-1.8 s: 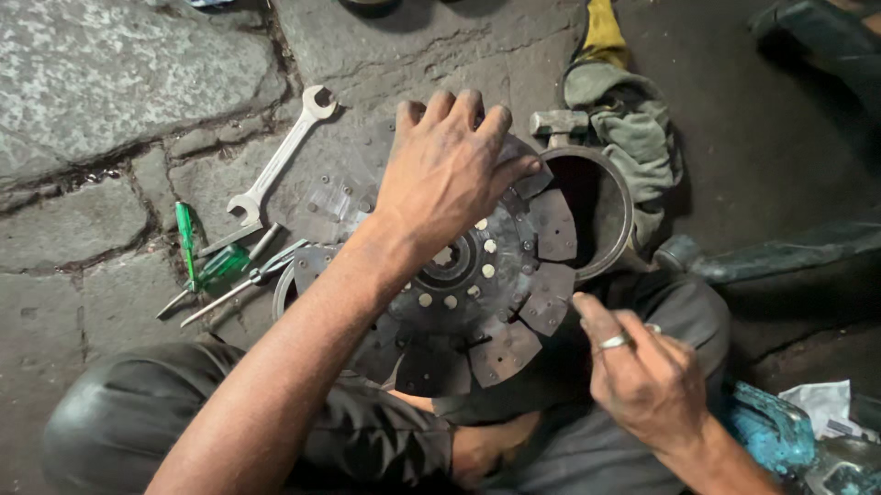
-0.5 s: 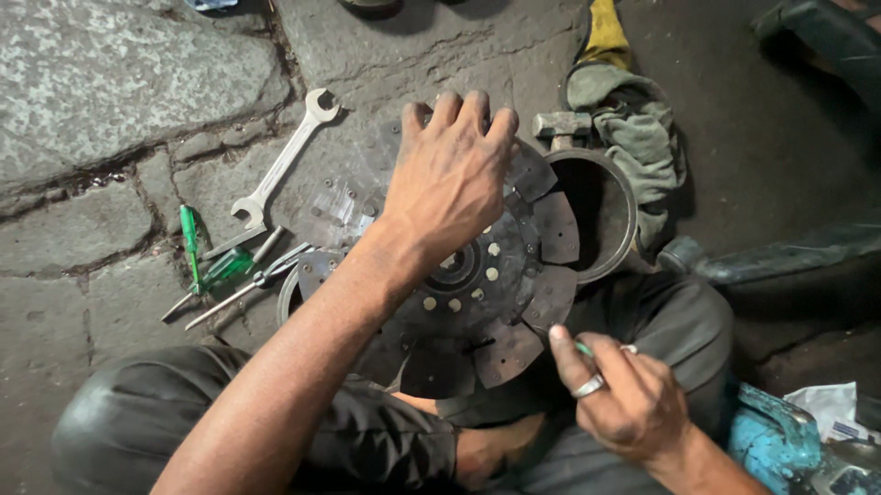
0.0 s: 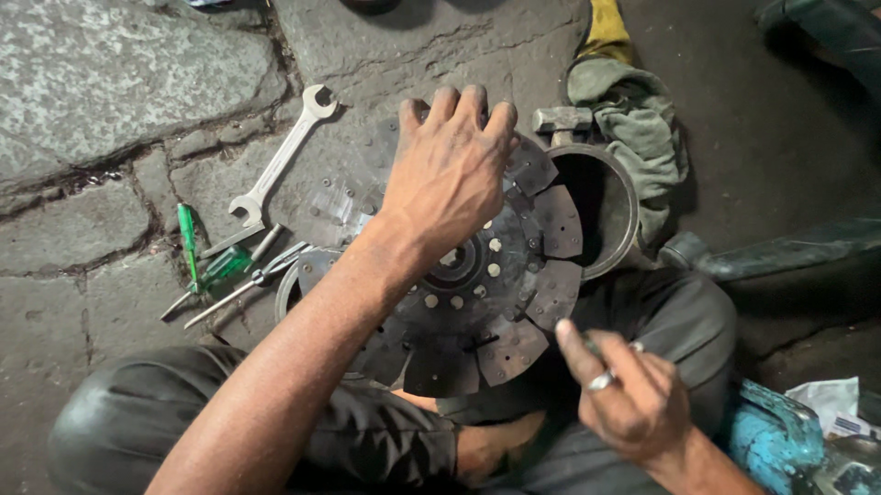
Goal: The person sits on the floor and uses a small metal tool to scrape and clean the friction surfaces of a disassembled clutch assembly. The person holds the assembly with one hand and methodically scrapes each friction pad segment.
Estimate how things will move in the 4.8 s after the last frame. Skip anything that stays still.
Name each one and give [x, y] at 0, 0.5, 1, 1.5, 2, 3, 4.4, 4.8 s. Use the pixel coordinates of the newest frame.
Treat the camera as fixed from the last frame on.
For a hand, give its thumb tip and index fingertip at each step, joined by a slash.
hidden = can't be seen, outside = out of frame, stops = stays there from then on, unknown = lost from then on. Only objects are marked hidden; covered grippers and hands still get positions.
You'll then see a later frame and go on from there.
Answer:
small green-handled screwdriver: [592, 345] [607, 339] [594, 330] [595, 334] [589, 326] [591, 343] [596, 349] [592, 340]
right hand: [600, 359]/[562, 322] [603, 346]/[577, 312] [599, 337]/[569, 302] [597, 338]/[567, 307] [603, 342]/[567, 312] [611, 350]/[570, 312] [617, 357]/[584, 321] [604, 350]/[581, 322]

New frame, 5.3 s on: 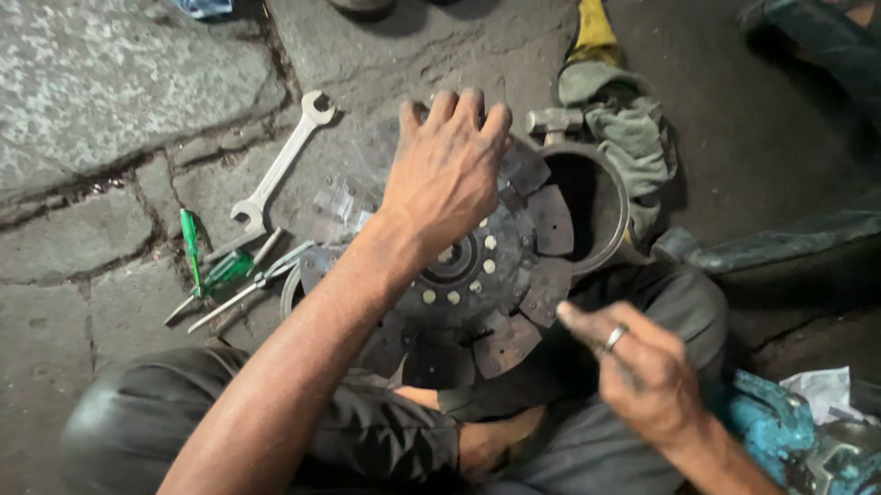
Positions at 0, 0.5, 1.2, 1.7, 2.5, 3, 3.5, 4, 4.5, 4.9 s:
small green-handled screwdriver: [584, 327] [588, 330] [588, 304] [582, 316] [596, 301] [589, 316] [596, 334] [604, 323] [580, 362] [557, 384]
right hand: [606, 339]/[569, 304] [596, 333]/[571, 302] [595, 316]/[562, 283] [582, 324]/[555, 292] [586, 316]/[567, 286] [591, 331]/[565, 297] [593, 325]/[564, 296] [596, 323]/[580, 297] [572, 371]/[558, 339] [550, 389]/[537, 357]

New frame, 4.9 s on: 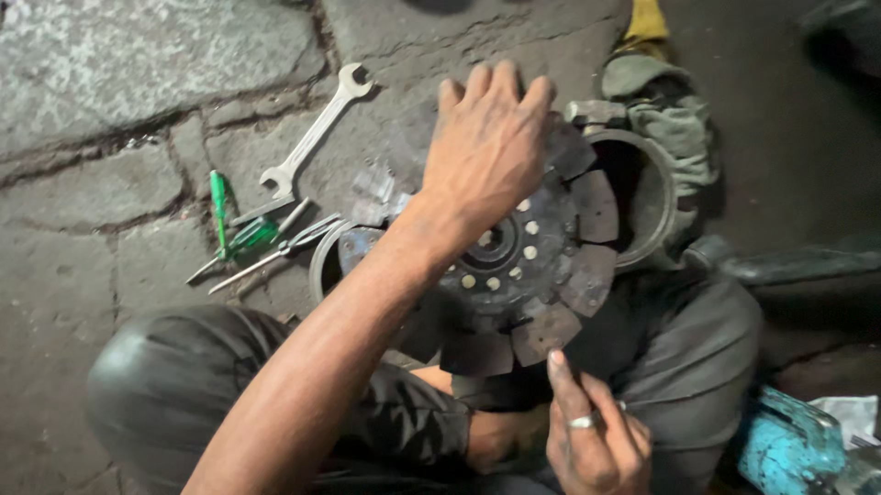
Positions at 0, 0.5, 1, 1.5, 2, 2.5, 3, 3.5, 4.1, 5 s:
small green-handled screwdriver: [575, 381] [565, 385] [582, 386] [581, 374] [561, 382] [595, 352] [594, 350] [589, 357] [594, 349] [593, 343]
right hand: [567, 386]/[557, 352] [562, 388]/[557, 362] [567, 386]/[566, 361] [566, 383]/[563, 354] [566, 389]/[555, 356] [591, 366]/[583, 339] [585, 363]/[580, 334] [584, 369]/[578, 337] [584, 359]/[579, 330] [588, 357]/[575, 324]

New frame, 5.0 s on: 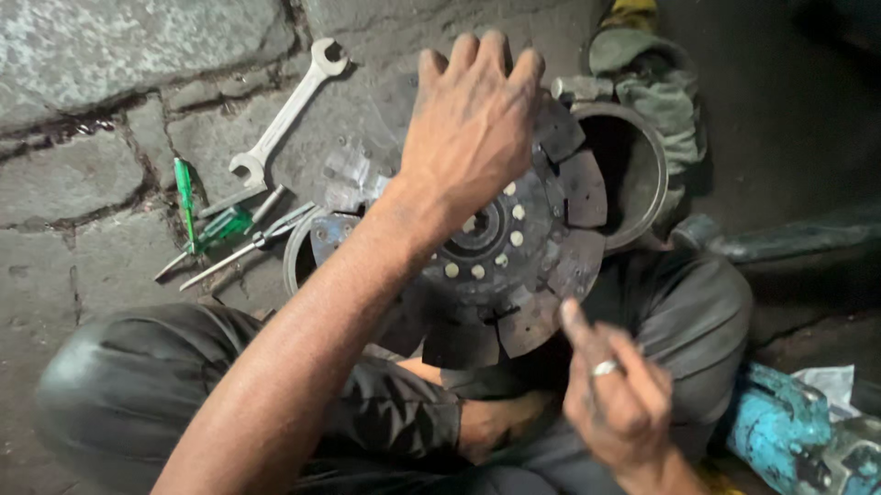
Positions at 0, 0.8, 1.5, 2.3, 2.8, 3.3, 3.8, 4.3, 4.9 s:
segmented metal clutch disc: [467, 221] [468, 223] [469, 226] [470, 222] [478, 221] [441, 197] [452, 199] [457, 200] [459, 182]
small green-handled screwdriver: [589, 331] [583, 348] [579, 354] [586, 351] [604, 352] [568, 363] [574, 314] [571, 322] [597, 308]
left hand: [520, 97]/[518, 73] [533, 101]/[524, 75] [535, 98]/[525, 76] [539, 101]/[527, 76] [541, 98]/[529, 69] [364, 63]/[338, 76] [396, 48]/[362, 54] [411, 42]/[367, 50] [550, 225]/[563, 111]
right hand: [583, 346]/[571, 311] [584, 370]/[563, 337] [588, 359]/[572, 338] [592, 357]/[578, 329] [607, 364]/[602, 341] [581, 376]/[571, 346] [583, 317]/[569, 300] [579, 328]/[569, 309] [601, 310]/[590, 290]

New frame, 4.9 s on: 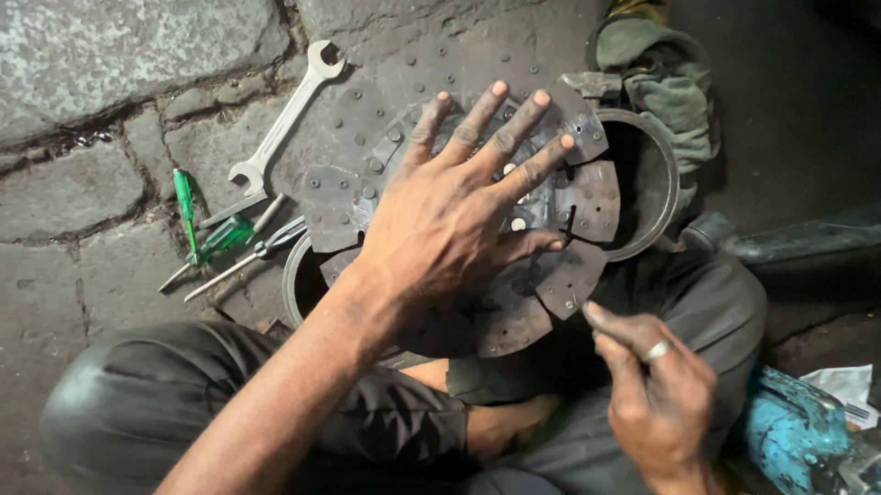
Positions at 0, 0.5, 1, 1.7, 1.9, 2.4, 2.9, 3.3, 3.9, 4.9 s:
small green-handled screwdriver: [602, 333] [599, 321] [605, 321] [604, 318] [606, 320] [605, 316] [592, 320] [596, 309] [584, 327] [586, 333]
right hand: [606, 334]/[595, 314] [607, 327]/[594, 309] [608, 332]/[598, 310] [606, 329]/[594, 307] [608, 329]/[595, 307] [607, 328]/[599, 307] [604, 330]/[590, 306] [602, 328]/[585, 300] [590, 330]/[577, 299] [591, 340]/[578, 320]

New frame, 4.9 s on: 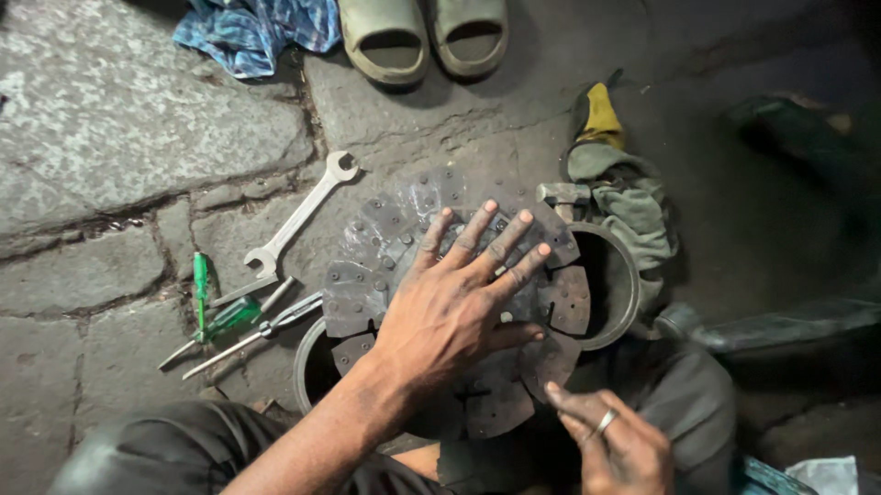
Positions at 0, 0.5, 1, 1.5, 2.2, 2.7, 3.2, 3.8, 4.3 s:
small green-handled screwdriver: [563, 407] [576, 399] [586, 401] [589, 411] [575, 424] [593, 419] [587, 424] [584, 365] [582, 364]
right hand: [568, 414]/[555, 394] [582, 414]/[568, 390] [595, 420]/[583, 396] [599, 426]/[585, 400] [585, 433]/[571, 404] [612, 446]/[598, 409] [599, 460]/[590, 420] [604, 394]/[588, 359] [586, 385]/[580, 357]

